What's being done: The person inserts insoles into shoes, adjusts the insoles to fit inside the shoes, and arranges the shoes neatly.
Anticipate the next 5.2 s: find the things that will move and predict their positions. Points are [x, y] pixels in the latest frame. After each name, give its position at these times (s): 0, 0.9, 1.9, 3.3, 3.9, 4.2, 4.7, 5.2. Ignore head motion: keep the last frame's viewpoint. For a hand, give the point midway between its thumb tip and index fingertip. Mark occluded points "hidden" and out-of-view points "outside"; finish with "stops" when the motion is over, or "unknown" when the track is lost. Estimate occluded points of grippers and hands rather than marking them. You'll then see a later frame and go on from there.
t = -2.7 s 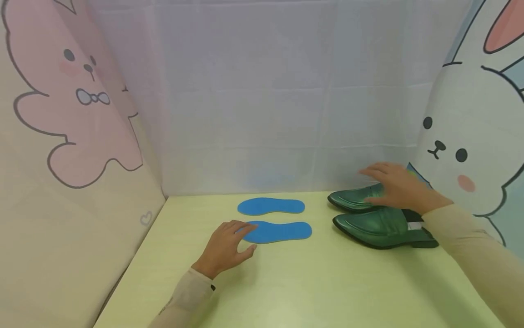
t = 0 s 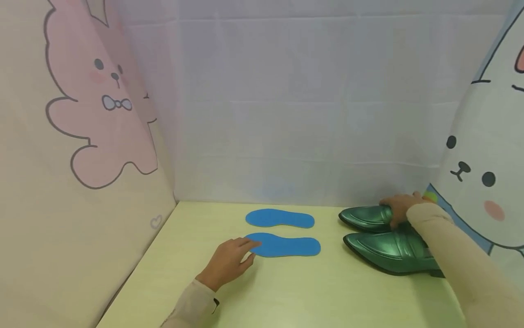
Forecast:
metallic green loafer: [382, 217] [376, 204] [334, 230] [280, 284] [282, 285] [284, 284] [292, 279] [295, 280]
left hand: [258, 250] [254, 246] [250, 244] [240, 242] [245, 249] [258, 257] [272, 272] [271, 276]
right hand: [385, 215] [377, 200] [335, 220] [291, 273] [291, 275] [291, 275] [318, 270] [329, 271]

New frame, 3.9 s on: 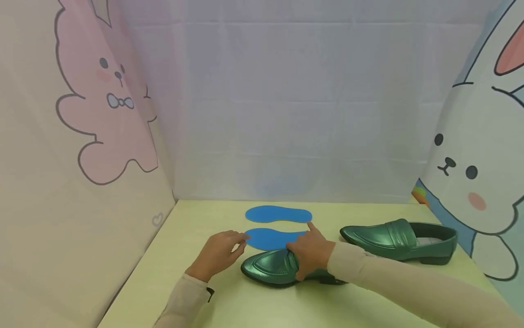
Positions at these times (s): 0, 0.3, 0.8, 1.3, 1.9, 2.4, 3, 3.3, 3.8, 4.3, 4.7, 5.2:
metallic green loafer: [291, 266] [292, 266] [299, 263] stops
left hand: [248, 241] [261, 248] [275, 262] [273, 266] [272, 269] stops
right hand: [292, 264] [292, 264] [318, 258] [328, 259] [317, 238] [283, 200] [278, 197] [278, 201] [282, 214] stops

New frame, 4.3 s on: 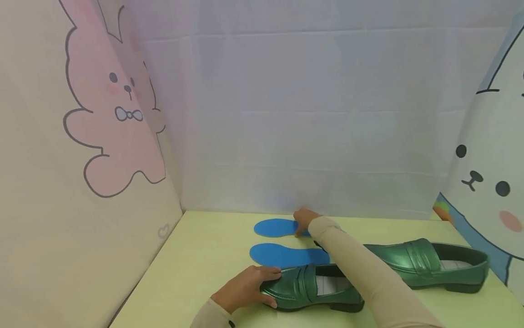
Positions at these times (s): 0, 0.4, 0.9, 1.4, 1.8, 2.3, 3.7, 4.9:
blue insole: [289, 228] [289, 228] [289, 227] [295, 223] [305, 217] [325, 216] [357, 250] [341, 263]
right hand: [295, 232] [292, 232] [292, 228] [298, 225] [306, 218] [328, 218] [372, 248] [354, 264]

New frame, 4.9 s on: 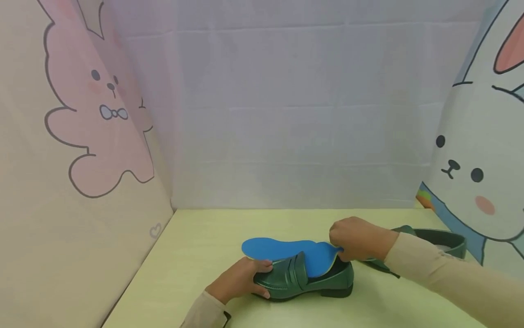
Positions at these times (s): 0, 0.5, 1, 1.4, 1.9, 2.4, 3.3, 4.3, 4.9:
blue insole: [329, 252] [327, 257] [317, 262] [315, 264] [312, 265] [310, 266] hidden hidden hidden
right hand: [342, 253] [339, 258] [329, 264] [325, 266] [322, 268] [319, 271] [309, 273] [309, 277] [304, 279]

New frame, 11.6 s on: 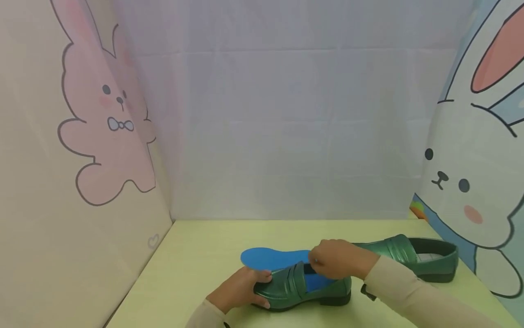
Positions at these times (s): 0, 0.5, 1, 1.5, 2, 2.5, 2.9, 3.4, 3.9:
metallic green loafer: [298, 285] [293, 289] [292, 288] [293, 287] [292, 287] [292, 287] [293, 290] [298, 292] [320, 263]
left hand: [271, 292] [271, 292] [271, 292] [271, 291] [270, 290] [252, 279] [248, 275] stops
right hand: [314, 272] [286, 286] [287, 290] [288, 286] [290, 284] [290, 286] [291, 287] [299, 289] [317, 261]

